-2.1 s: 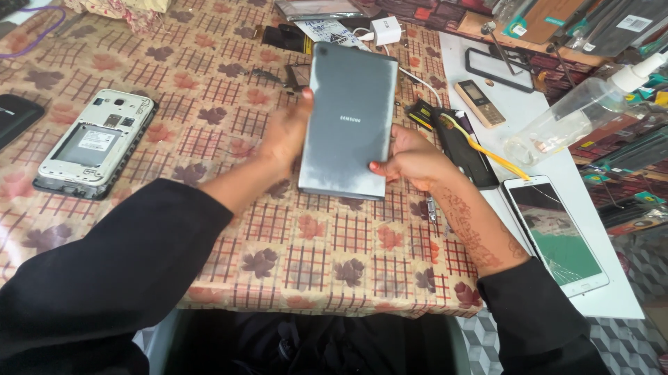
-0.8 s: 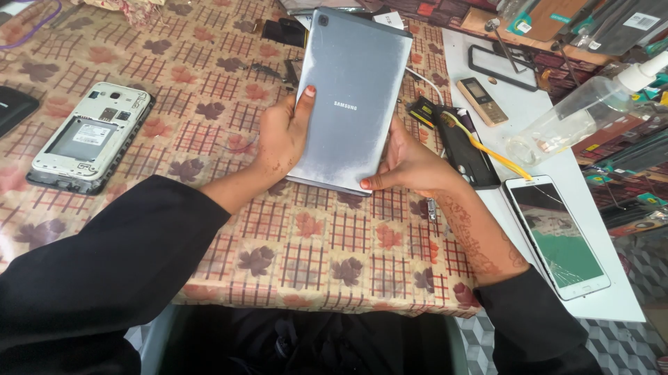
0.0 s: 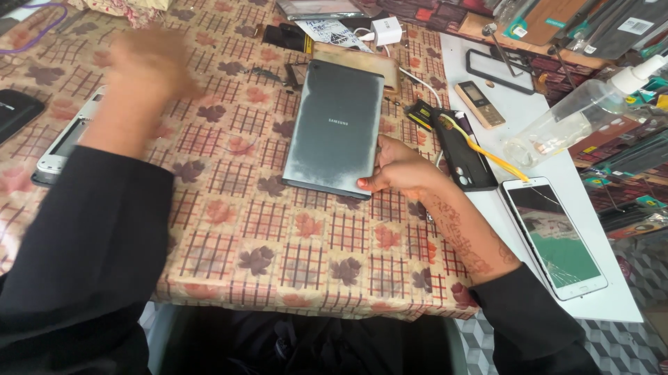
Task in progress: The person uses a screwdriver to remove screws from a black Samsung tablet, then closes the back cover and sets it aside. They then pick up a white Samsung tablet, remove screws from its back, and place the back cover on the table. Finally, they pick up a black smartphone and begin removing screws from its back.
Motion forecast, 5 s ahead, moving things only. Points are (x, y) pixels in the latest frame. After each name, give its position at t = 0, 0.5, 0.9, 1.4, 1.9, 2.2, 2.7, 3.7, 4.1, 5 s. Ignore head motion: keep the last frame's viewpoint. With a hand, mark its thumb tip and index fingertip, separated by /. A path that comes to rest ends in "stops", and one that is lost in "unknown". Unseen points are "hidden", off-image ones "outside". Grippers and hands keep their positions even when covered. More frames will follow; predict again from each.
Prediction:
dark gray Samsung tablet: (336, 126) (332, 126) (334, 126) (334, 126) (375, 107) (485, 135) (582, 253) (553, 231) stops
white phone with empty battery bay: (69, 142) (94, 120) (88, 116) (106, 110) (108, 113) (108, 113) (71, 122) (71, 122) (97, 126) (296, 176)
silver precision screwdriver: (429, 213) (429, 213) (429, 213) (429, 213) (429, 213) (429, 213) (429, 213) (429, 213) (429, 213) (414, 191)
left hand: (209, 100)/(169, 74) (132, 111)/(88, 79) (124, 109)/(108, 55) (137, 129)/(115, 92) (136, 125)/(99, 90) (143, 123)/(99, 89) (182, 79)/(148, 41) (229, 113)/(205, 64) (142, 118)/(112, 89) (320, 207)/(358, 165)
right hand: (362, 185)/(355, 144) (360, 185)/(349, 150) (360, 184)/(349, 149) (360, 182)/(349, 151) (429, 153)/(414, 114) (545, 178)/(530, 141) (621, 247)/(610, 262) (586, 238)/(600, 247) (585, 237)/(601, 246) (420, 204)/(436, 175)

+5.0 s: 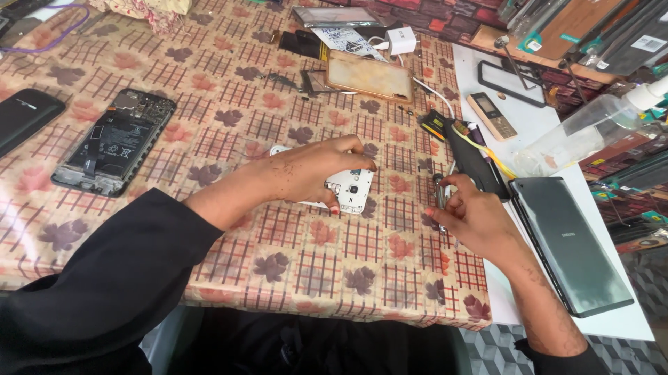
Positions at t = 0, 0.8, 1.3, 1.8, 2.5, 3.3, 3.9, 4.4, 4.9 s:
white phone with empty battery bay: (322, 181) (307, 183) (307, 183) (307, 183) (307, 183) (295, 181) (219, 151) (208, 142) (208, 142)
black smartphone with exposed battery: (116, 142) (116, 142) (141, 137) (227, 136) (384, 200) (394, 198) (395, 193) (384, 208) (380, 216)
silver precision screwdriver: (440, 200) (403, 160) (377, 181) (371, 191) (427, 163) (438, 158) (434, 156) (408, 151) (414, 151)
left hand: (334, 213)/(373, 172) (309, 155)/(331, 141) (164, 133)/(115, 67) (262, 128)/(235, 66) (347, 170)/(345, 124) (308, 205)/(331, 154) (256, 146)/(222, 99) (361, 232)/(371, 150) (360, 243)/(368, 163)
right hand: (432, 212)/(448, 184) (398, 168)/(397, 162) (359, 205)/(363, 189) (357, 210)/(361, 186) (396, 171)/(409, 155) (421, 163)/(422, 149) (417, 162)/(422, 147) (395, 178)/(393, 155) (409, 151)/(404, 143)

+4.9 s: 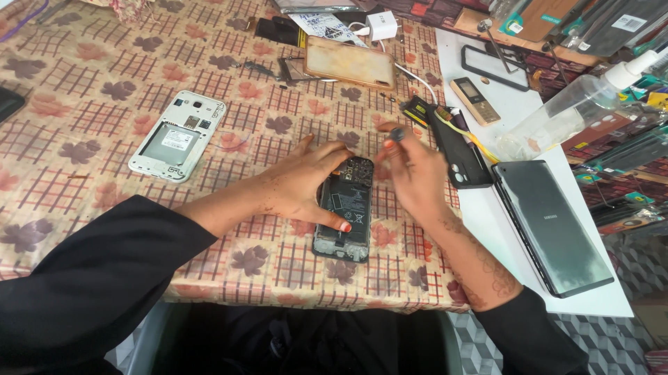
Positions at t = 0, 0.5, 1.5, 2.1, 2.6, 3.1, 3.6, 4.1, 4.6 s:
silver precision screwdriver: (391, 140) (398, 141) (383, 133) (374, 129) (381, 132) (381, 131) (378, 130) (373, 124) (385, 149)
left hand: (342, 234)/(348, 153) (343, 233)/(346, 153) (344, 233)/(346, 159) (343, 233)/(342, 159) (336, 228)/(341, 158) (327, 235)/(346, 163) (325, 248)/(343, 158) (361, 177)/(361, 147) (372, 174)/(362, 161)
right hand: (389, 140)/(384, 131) (397, 138)/(385, 148) (382, 132)/(373, 133) (365, 148)/(389, 103) (375, 144)/(400, 98) (373, 147)/(402, 100) (371, 144)/(396, 99) (369, 137)/(391, 91) (501, 187)/(552, 146)

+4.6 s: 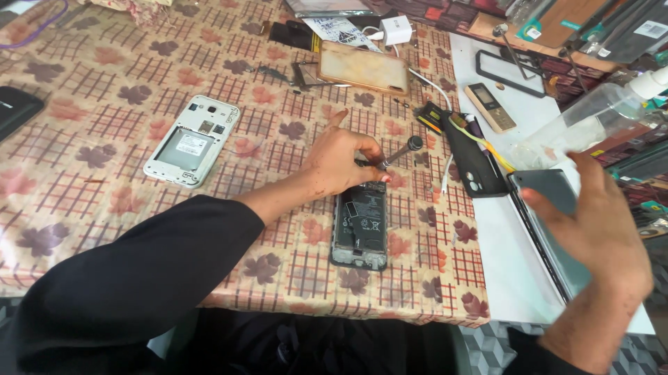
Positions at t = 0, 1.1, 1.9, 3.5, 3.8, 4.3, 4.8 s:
dark gray Samsung tablet: (561, 233) (532, 228) (540, 225) (527, 251) stops
black smartphone with exposed battery: (360, 216) (360, 216) (360, 216) (325, 206) (249, 182) (240, 177) (239, 173)
silver precision screwdriver: (399, 154) (394, 154) (392, 146) (365, 166) (304, 136) (296, 120) (307, 123)
white Samsung tablet with cracked screen: hidden (575, 241) (575, 241) (586, 181) (443, 174) (385, 204) (383, 212)
white tablet back cover: hidden hidden hidden hidden (436, 174) (375, 203) (374, 209)
left hand: (385, 179)/(375, 165) (382, 179)/(373, 166) (383, 176)/(373, 161) (345, 216)/(353, 163) (264, 184)/(286, 125) (266, 128)/(276, 112) (277, 122)/(283, 111)
right hand: (519, 195)/(573, 153) (550, 212)/(579, 193) (562, 248)/(580, 246) (621, 210)/(643, 201) (448, 189)/(451, 169) (350, 215)/(353, 175) (363, 234)/(378, 161)

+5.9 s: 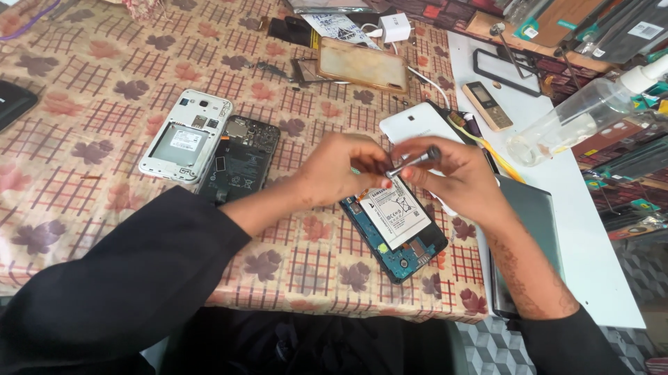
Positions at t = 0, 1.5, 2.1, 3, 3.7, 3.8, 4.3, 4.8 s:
silver precision screwdriver: (411, 164) (478, 234) (482, 236) (487, 244) (478, 242) (476, 243) (477, 237) (474, 235)
white Samsung tablet with cracked screen: (392, 221) (387, 216) (387, 216) (386, 214) (386, 211) (387, 209) (384, 202) (386, 203)
left hand: (390, 188)/(389, 171) (362, 257)/(369, 236) (312, 187)/(311, 176) (407, 266)/(404, 258) (394, 293)/(401, 297) (386, 291)/(393, 295) (404, 288)/(397, 282) (409, 266)/(398, 271)
right hand: (406, 176)/(401, 149) (482, 239)/(473, 233) (488, 241)/(479, 231) (487, 248)/(492, 236) (479, 246)/(476, 236) (474, 247)/(473, 236) (475, 241)/(474, 231) (473, 238)/(473, 228)

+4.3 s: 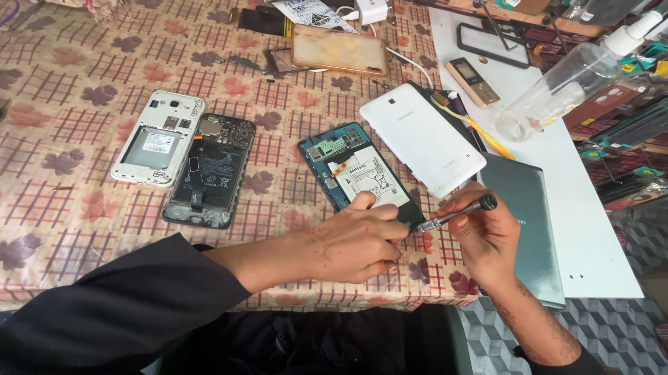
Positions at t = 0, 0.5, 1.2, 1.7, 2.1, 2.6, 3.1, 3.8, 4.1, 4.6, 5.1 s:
silver precision screwdriver: (455, 215) (452, 213) (448, 213) (448, 215) (445, 216) (443, 214) (434, 219) (433, 215) (431, 219) (433, 216) (436, 208)
left hand: (388, 272)/(381, 266) (392, 250)/(381, 255) (290, 180)/(293, 173) (292, 183)/(292, 175) (288, 177)/(290, 168) (289, 179)/(292, 170) (278, 163)/(281, 152) (299, 156)/(336, 151) (303, 157)/(335, 154) (315, 145)/(321, 125) (375, 218)/(383, 209)
right hand: (453, 219)/(452, 209) (451, 216)/(452, 206) (447, 216)/(448, 201) (445, 220)/(444, 203) (441, 223)/(441, 205) (445, 218)/(469, 190) (423, 237)/(456, 207) (425, 233)/(455, 198) (419, 235)/(457, 199) (421, 235)/(461, 197) (427, 228)/(455, 192)

